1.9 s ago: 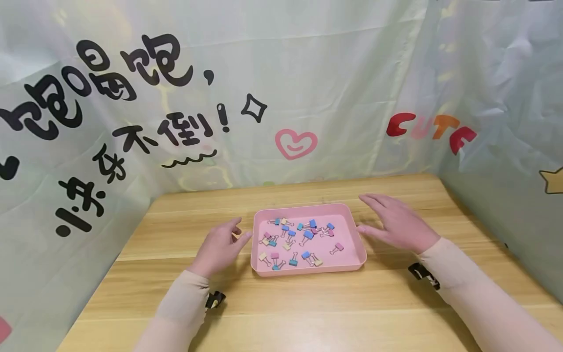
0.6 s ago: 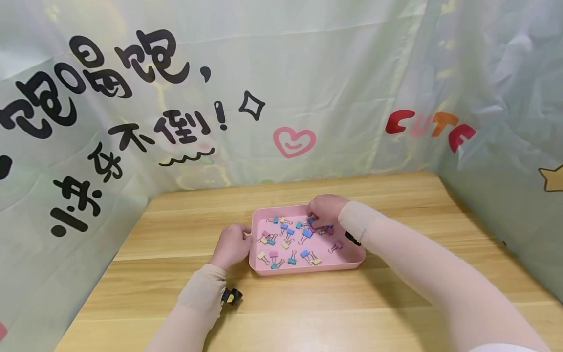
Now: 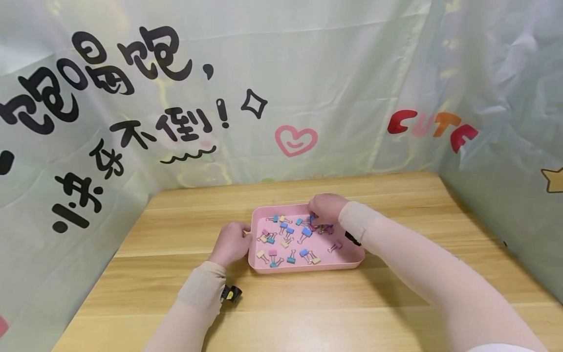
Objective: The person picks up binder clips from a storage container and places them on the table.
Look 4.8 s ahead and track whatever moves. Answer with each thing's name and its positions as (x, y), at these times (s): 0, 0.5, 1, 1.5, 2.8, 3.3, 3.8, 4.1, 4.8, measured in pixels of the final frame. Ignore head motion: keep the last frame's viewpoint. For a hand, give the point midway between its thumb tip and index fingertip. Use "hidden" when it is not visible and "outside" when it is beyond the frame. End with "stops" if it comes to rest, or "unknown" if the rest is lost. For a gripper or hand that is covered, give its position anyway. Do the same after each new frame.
pink plastic tray: (306, 238) (303, 237) (297, 237) stops
blue binder clip: (313, 217) (314, 212) (323, 202) (358, 191) (411, 200) stops
left hand: (256, 233) (254, 233) (248, 232) stops
right hand: (318, 223) (319, 220) (330, 207) (363, 196) (417, 206) (412, 192) (371, 183) (349, 185) (295, 203)

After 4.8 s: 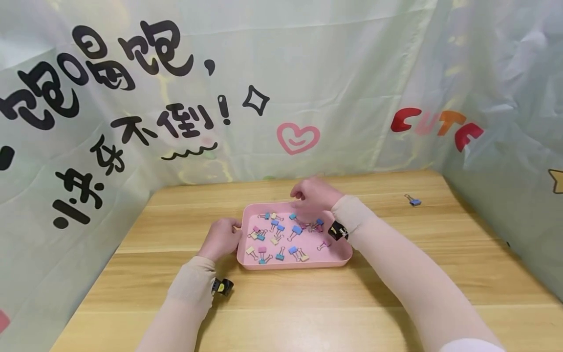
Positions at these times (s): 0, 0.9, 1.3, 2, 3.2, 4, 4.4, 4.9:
small blue binder clip: (281, 228) (280, 227) (280, 227) (287, 218) (368, 191) (391, 202) stops
right hand: (296, 202) (285, 230) (284, 230) (291, 224) (373, 195) (396, 206) (398, 206) (389, 196)

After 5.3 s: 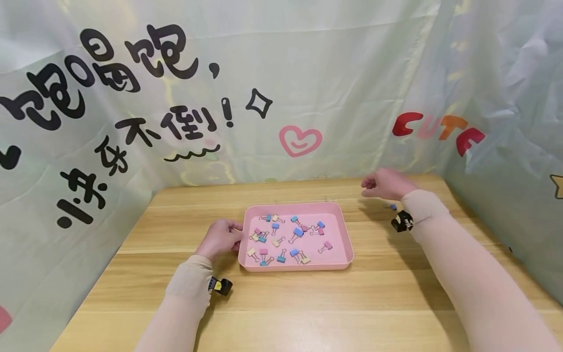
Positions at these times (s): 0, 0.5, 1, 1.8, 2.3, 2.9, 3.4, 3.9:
teal binder clip: (268, 218) (268, 218) (268, 218) (268, 218) (265, 220) (260, 223) (264, 220) (283, 203)
right hand: (367, 192) (327, 193) (298, 201) (277, 220) (269, 223) (265, 227) (269, 226) (288, 211)

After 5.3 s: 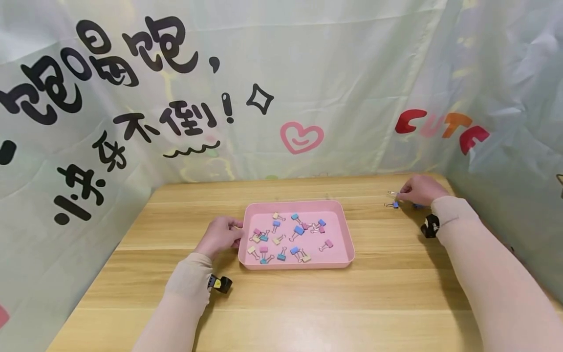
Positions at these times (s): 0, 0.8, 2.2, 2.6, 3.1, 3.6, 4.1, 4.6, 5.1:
right hand: (405, 200) (410, 205) (349, 191) (319, 194) (291, 202) (266, 222) (261, 231) stops

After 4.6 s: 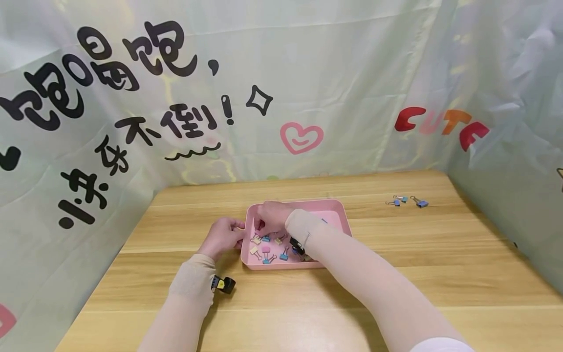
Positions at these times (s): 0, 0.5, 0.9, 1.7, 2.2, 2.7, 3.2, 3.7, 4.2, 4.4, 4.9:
pink binder clip: (259, 230) (262, 228) (273, 218) (348, 192) (401, 207) (420, 213) stops
right hand: (262, 235) (266, 234) (278, 223) (355, 196) (410, 212) (429, 220) (429, 219) (413, 208) (363, 193) (345, 191) (309, 199)

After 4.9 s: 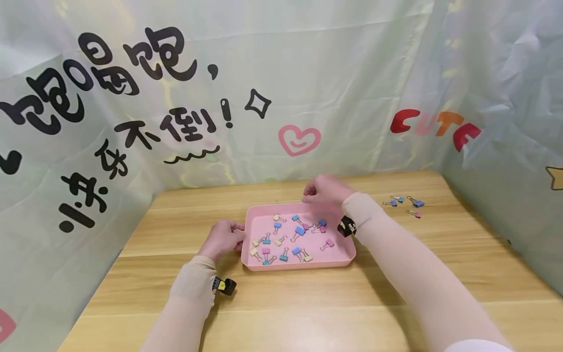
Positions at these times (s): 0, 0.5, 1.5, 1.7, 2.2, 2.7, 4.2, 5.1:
yellow binder clip: (276, 217) (276, 217) (269, 219) (270, 219) (275, 214) (307, 189) (391, 208) (393, 209)
right hand: (308, 200) (286, 213) (275, 224) (274, 226) (279, 219) (309, 193) (397, 212) (389, 200)

